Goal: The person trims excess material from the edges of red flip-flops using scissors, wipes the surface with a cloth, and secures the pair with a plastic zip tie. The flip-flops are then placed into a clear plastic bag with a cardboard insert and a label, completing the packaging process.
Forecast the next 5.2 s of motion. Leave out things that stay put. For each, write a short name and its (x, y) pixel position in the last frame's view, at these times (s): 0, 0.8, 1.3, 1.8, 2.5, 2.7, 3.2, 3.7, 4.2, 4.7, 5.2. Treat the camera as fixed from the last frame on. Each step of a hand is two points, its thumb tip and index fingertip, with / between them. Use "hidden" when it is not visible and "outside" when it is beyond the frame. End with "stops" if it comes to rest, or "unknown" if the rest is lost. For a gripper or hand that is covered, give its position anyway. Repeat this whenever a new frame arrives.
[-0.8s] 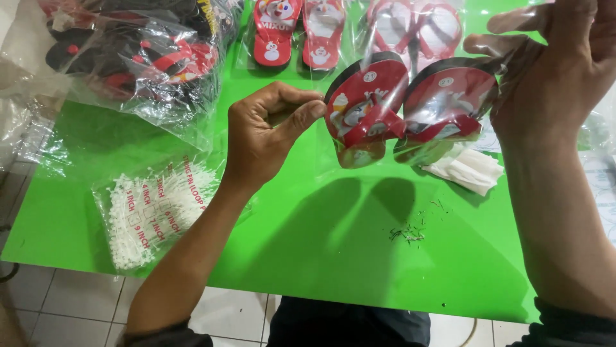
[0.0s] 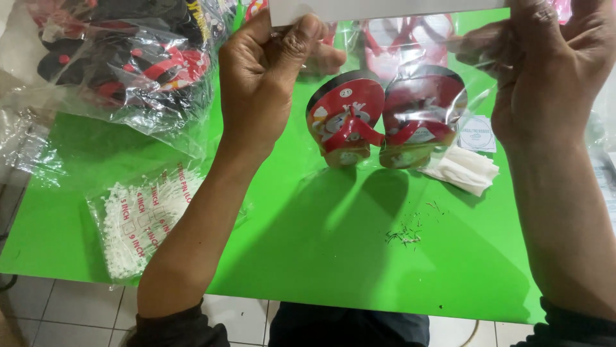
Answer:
pair of red flip-flops in a clear bag: (385, 114) (393, 122) (367, 124) (488, 72) (511, 44) (497, 47) stops
unwrapped red and black flip-flops: (146, 69) (146, 69) (146, 69) (146, 69) (146, 69) (146, 69) (146, 69) (146, 69) (153, 65) (83, 171) (123, 165)
left hand: (314, 25)/(321, 17) (322, 98)/(319, 93) (276, 57)/(290, 73) (321, 111)/(311, 78) (330, 158)/(319, 122) (333, 158)/(323, 122) (293, 162)/(285, 152) (150, 124)/(110, 75) (126, 75)/(121, 54) (61, 170)/(38, 162) (95, 181)/(80, 168)
right hand: outside (499, 73)/(514, 64) (408, 158)/(437, 88) (539, 74)/(540, 49) (549, 8)/(553, 20) (528, 18)/(569, 4) (459, 102)/(465, 77) (445, 155)/(442, 127) (445, 155)/(442, 127) (436, 162)/(442, 143) (414, 168)/(415, 140)

